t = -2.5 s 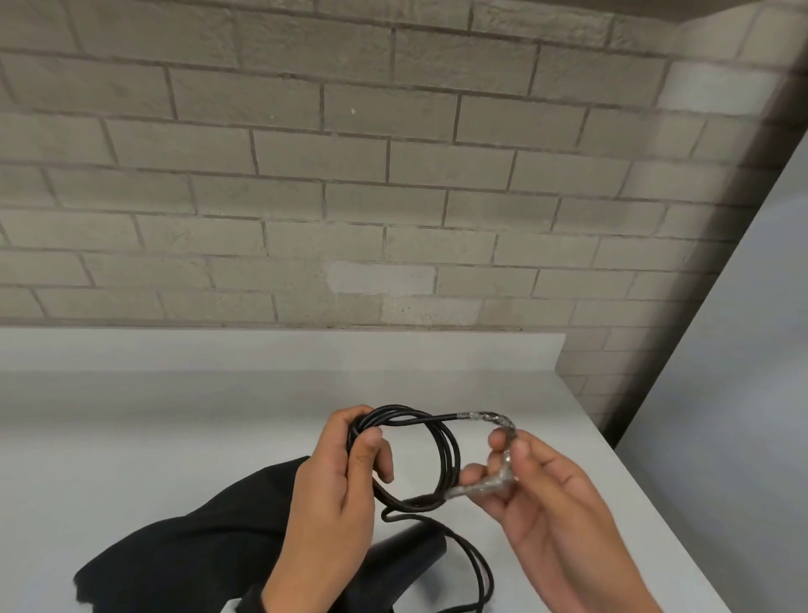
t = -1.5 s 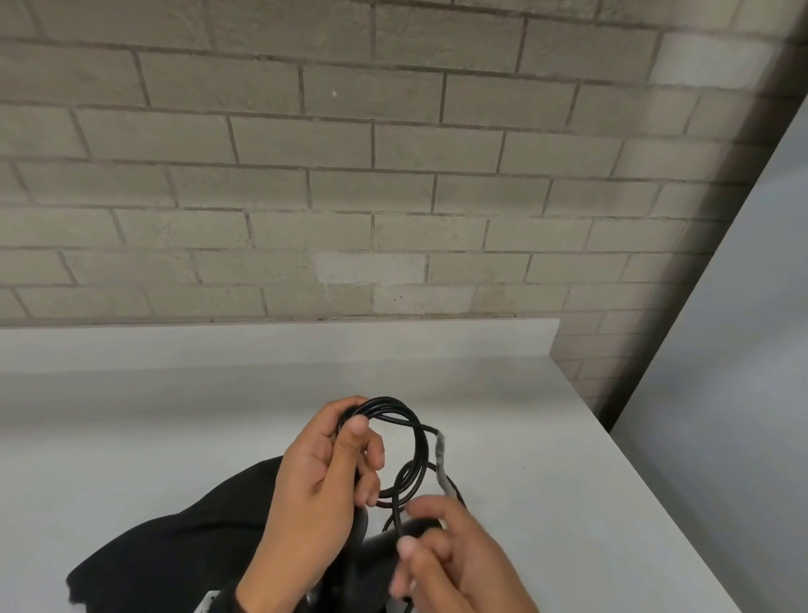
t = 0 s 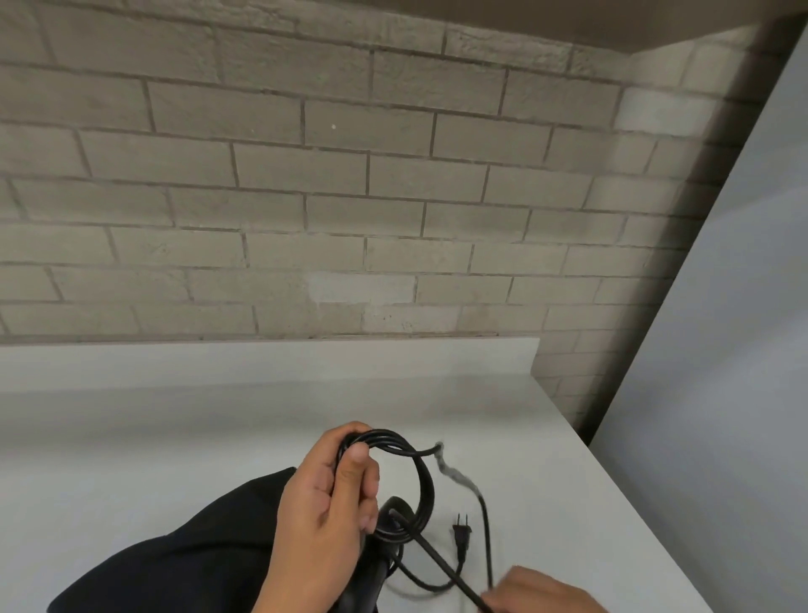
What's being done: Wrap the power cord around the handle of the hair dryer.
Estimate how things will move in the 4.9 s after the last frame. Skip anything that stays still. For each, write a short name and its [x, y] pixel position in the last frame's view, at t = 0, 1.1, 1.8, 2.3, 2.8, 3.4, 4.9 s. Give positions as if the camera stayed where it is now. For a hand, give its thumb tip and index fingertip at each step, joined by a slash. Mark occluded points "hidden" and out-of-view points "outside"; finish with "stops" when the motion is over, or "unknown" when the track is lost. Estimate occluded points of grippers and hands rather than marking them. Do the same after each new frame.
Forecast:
black power cord: hidden hidden [377, 447] hidden hidden [350, 471] [373, 473]
black hair dryer: hidden hidden [354, 545] hidden hidden [323, 580] [345, 576]

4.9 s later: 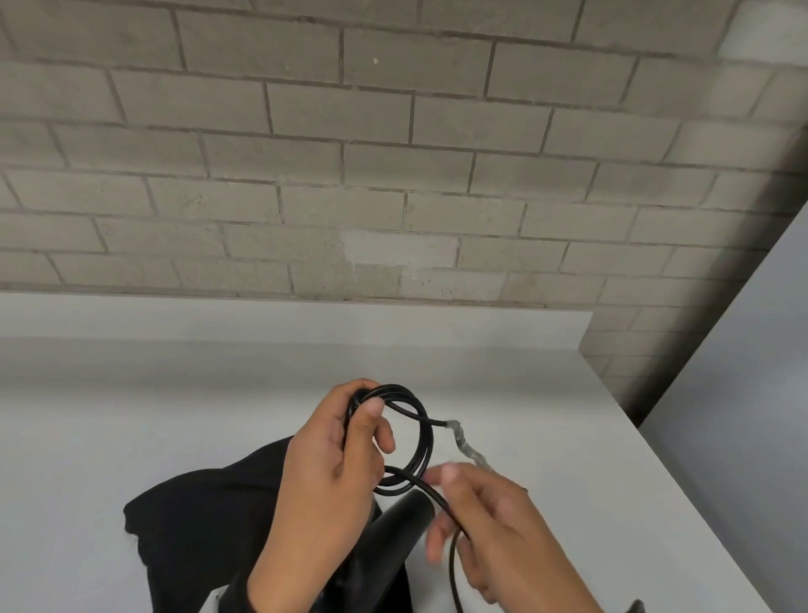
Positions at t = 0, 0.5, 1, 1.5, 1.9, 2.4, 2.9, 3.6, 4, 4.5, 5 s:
black power cord: [410, 449] [407, 440] [402, 434] [406, 431] [405, 446] [401, 433] [394, 425] [421, 434] [411, 424] [427, 449] [449, 452]
black hair dryer: [376, 559] [371, 546] [366, 535] [378, 531] [384, 540] [383, 543] [389, 548] [411, 535] [405, 543] [413, 539] [404, 547]
left hand: [375, 402]/[397, 397] [366, 396]/[390, 394] [371, 398]/[388, 395] [392, 428]/[413, 413] [377, 420]/[402, 435] [367, 400]/[393, 403] [366, 399]/[383, 396] [393, 405]/[393, 398] [385, 409]/[402, 395] [394, 400]/[415, 389] [424, 419]/[418, 399]
right hand: [428, 497]/[411, 519] [586, 460]/[597, 511] [438, 473]/[430, 446] [420, 372]/[402, 360] [408, 378]/[398, 401] [409, 455]/[401, 428] [401, 455]/[398, 417] [434, 433]/[435, 462] [412, 486]/[401, 467] [483, 481]/[458, 461] [553, 434]/[518, 425]

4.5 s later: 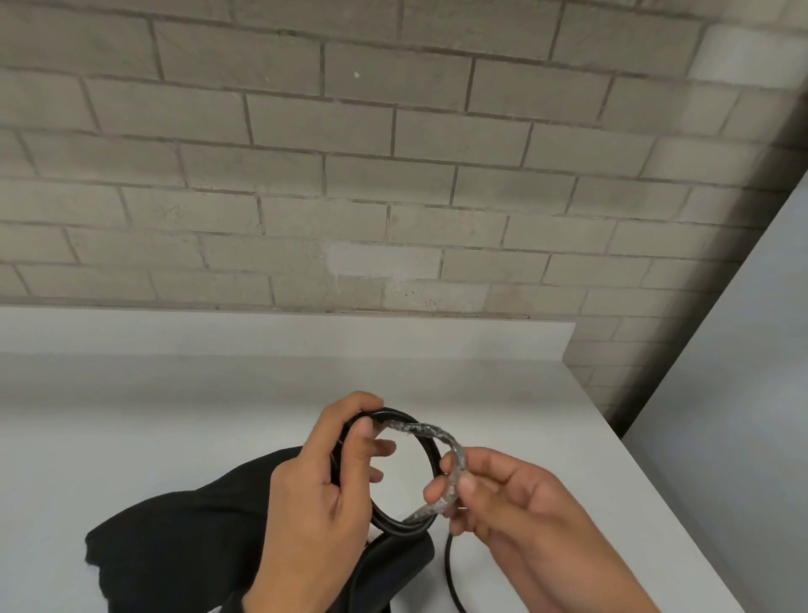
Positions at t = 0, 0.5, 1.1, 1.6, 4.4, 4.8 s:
black power cord: [401, 470] [423, 475] [397, 452] [395, 452] [377, 445] [391, 454]
black hair dryer: [385, 569] [375, 577] [365, 568] [367, 571] [361, 574] [354, 588]
left hand: [368, 419]/[390, 408] [397, 440]/[394, 417] [346, 414]/[354, 403] [352, 414]/[354, 404] [342, 414]/[348, 401] [371, 424]/[375, 412]
right hand: [458, 505]/[434, 482] [527, 455]/[495, 443] [493, 529]/[499, 508] [477, 497]/[458, 496] [580, 532]/[566, 548] [390, 530]/[378, 540]

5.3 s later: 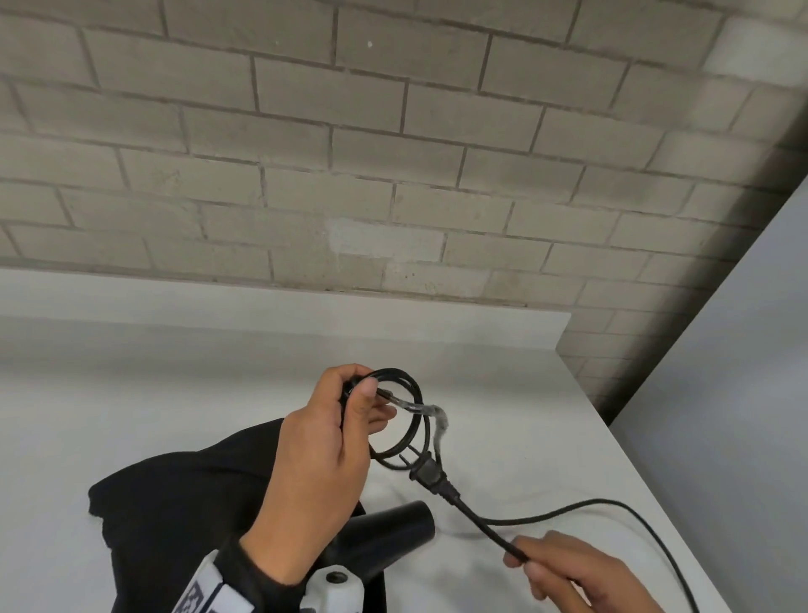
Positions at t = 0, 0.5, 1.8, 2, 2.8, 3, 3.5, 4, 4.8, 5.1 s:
black power cord: [407, 430] [395, 425] [411, 435] [410, 441] [419, 475] [414, 471] [408, 468] [395, 439] [391, 448] [399, 452]
black hair dryer: [366, 543] [365, 546] [367, 559] [372, 561] [374, 566] [376, 561] [376, 559] stops
left hand: [366, 385]/[378, 378] [352, 387]/[365, 385] [419, 454]/[413, 413] [425, 447]/[413, 430] [410, 445]/[401, 457] [402, 443]/[398, 447] [394, 430]/[405, 405] [399, 420]/[393, 432] [395, 422]/[387, 367] [382, 421]/[392, 403]
right hand: [519, 574]/[503, 566] [497, 580]/[490, 536] [391, 349]/[374, 354] [390, 355]/[378, 367] [412, 384]/[389, 388] [399, 429]/[388, 401] [403, 444]/[407, 454] [393, 451]/[398, 441] [398, 464]/[396, 499] [438, 490]/[422, 468]

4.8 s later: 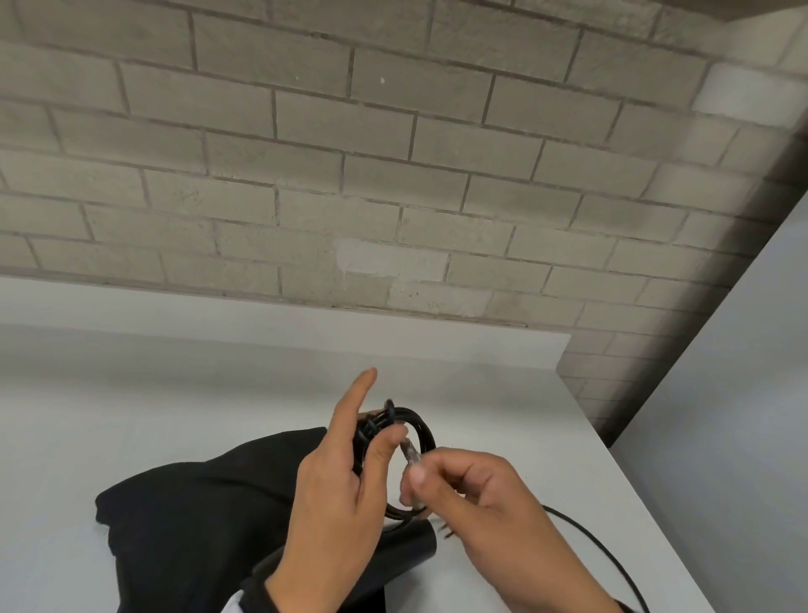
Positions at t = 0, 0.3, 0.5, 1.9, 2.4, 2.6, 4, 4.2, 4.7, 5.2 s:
black power cord: [398, 458] [406, 461] [402, 454] [426, 467] [421, 456] [409, 453] hidden hidden hidden [382, 442]
black hair dryer: [383, 556] [382, 557] [379, 555] [396, 566] [395, 553] [389, 545] hidden hidden hidden [339, 559]
left hand: [402, 433]/[395, 381] [391, 430]/[399, 414] [384, 424]/[395, 410] [383, 403]/[397, 425] [378, 395]/[392, 415] [361, 391]/[376, 410] unknown
right hand: [404, 473]/[402, 507] [443, 498]/[427, 477] [428, 493]/[424, 486] [572, 567]/[615, 581] [633, 541]/[661, 582] [614, 610]/[662, 608] unknown

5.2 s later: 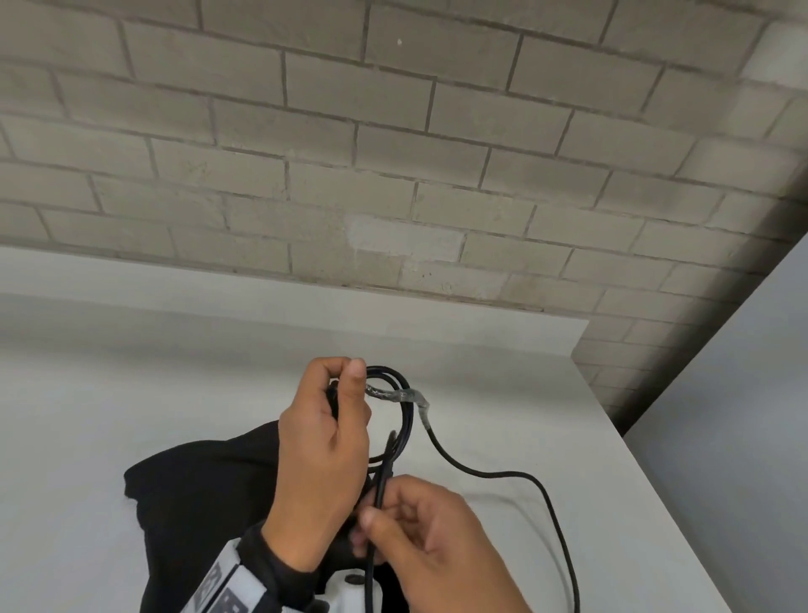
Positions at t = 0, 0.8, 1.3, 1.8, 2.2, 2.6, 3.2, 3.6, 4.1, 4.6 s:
black power cord: [394, 427] [397, 421] [389, 418] [409, 433] [409, 447] [408, 438] [405, 427] [413, 434] [416, 447] [422, 447]
black hair dryer: [347, 546] [362, 531] [360, 536] [376, 539] [375, 541] [381, 534] [380, 523] [385, 522] [380, 529] [381, 518]
left hand: [359, 370]/[367, 388] [348, 365]/[362, 385] [353, 372]/[366, 393] [426, 433]/[406, 425] [402, 415]/[397, 442] [390, 407]/[395, 434] [383, 382]/[393, 413] [391, 382]/[396, 352] [374, 376]/[390, 385] [372, 375]/[392, 389]
right hand: [360, 521]/[355, 528] [519, 569]/[515, 551] [432, 435]/[428, 438] [425, 339]/[416, 351] [408, 374]/[400, 374] [410, 441]/[406, 427] [409, 444]/[440, 404] [435, 426]/[436, 469] [459, 469]/[448, 467] [472, 568]/[494, 548]

